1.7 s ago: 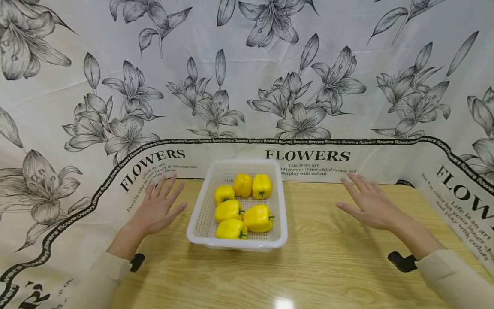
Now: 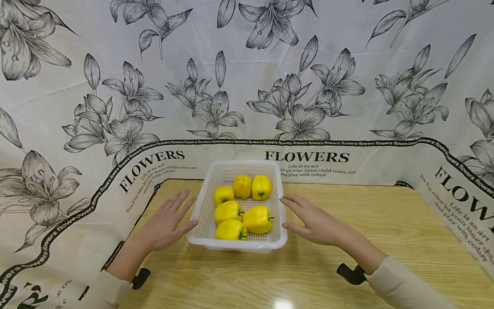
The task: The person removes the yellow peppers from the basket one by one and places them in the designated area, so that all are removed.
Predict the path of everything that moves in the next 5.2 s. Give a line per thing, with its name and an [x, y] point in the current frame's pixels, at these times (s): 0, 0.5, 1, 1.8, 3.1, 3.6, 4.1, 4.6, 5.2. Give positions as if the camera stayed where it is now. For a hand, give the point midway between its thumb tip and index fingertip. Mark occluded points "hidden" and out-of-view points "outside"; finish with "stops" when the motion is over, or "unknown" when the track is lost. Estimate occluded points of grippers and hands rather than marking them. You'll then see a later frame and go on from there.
yellow bell pepper: [258, 220] [258, 220] [254, 214] [254, 212] [246, 198] [246, 191] [248, 192] [264, 190] [279, 189]
left hand: [204, 208] [211, 213] [214, 217] stops
right hand: [289, 210] [272, 223] [264, 217] [260, 206] [254, 198] [255, 190] [260, 190] [276, 188] [292, 185]

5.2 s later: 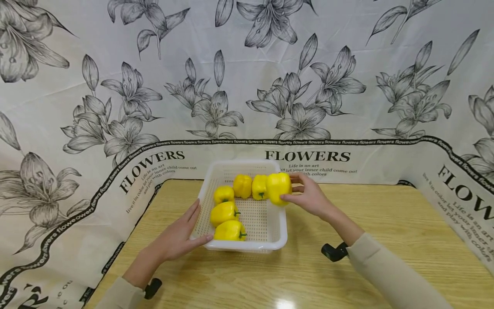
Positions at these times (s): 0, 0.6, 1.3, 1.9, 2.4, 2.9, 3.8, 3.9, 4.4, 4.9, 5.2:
yellow bell pepper: [279, 189] [293, 185] [301, 185] [303, 190] stops
right hand: [292, 185] [306, 182] [313, 182] [315, 186] [318, 186] [318, 187] [317, 186] [314, 188] [294, 197] [267, 209] [255, 216]

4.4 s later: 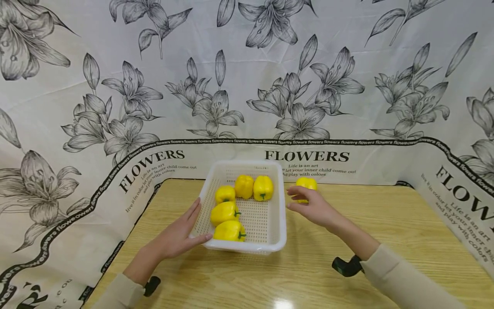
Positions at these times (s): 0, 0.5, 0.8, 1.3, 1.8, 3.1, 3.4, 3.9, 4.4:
yellow bell pepper: [228, 232] [228, 232] [228, 232] [228, 231] [230, 228] [241, 222] [247, 215] [260, 207] [281, 200]
right hand: [294, 197] [267, 208] [255, 215] [243, 227] [243, 228] [249, 216] [253, 209] [268, 198] [287, 192]

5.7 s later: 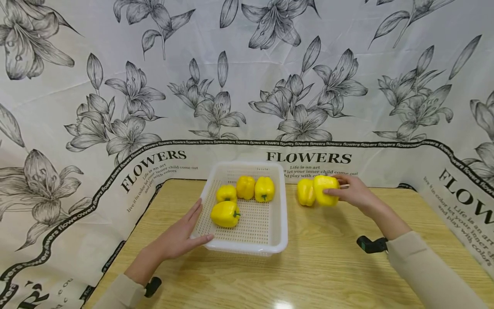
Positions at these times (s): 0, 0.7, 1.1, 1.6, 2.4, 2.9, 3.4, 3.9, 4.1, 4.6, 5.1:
yellow bell pepper: [326, 191] [334, 189] [335, 191] stops
right hand: [334, 182] [343, 182] [346, 185] [346, 187] [346, 188] [346, 190] [348, 189] [355, 186] [353, 184] [342, 185] [334, 188]

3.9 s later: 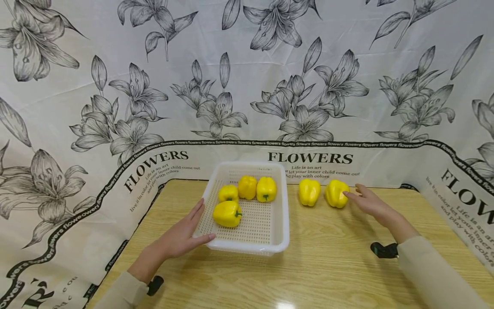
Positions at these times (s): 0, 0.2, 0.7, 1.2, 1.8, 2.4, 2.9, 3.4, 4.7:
right hand: [357, 187] [355, 185] [344, 185] [336, 188] [319, 194] [298, 198] [273, 206] [250, 218] [233, 216]

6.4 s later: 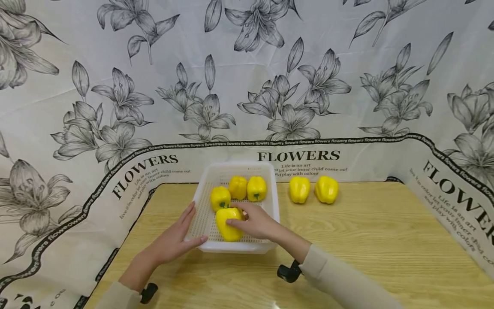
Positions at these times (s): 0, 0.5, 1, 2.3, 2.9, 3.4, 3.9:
yellow bell pepper: [229, 224] [251, 219] [272, 206] [319, 191] [333, 187] [348, 184] [355, 184]
right hand: [236, 212] [257, 207] [279, 195] [325, 181] [343, 178] [359, 175] [368, 175]

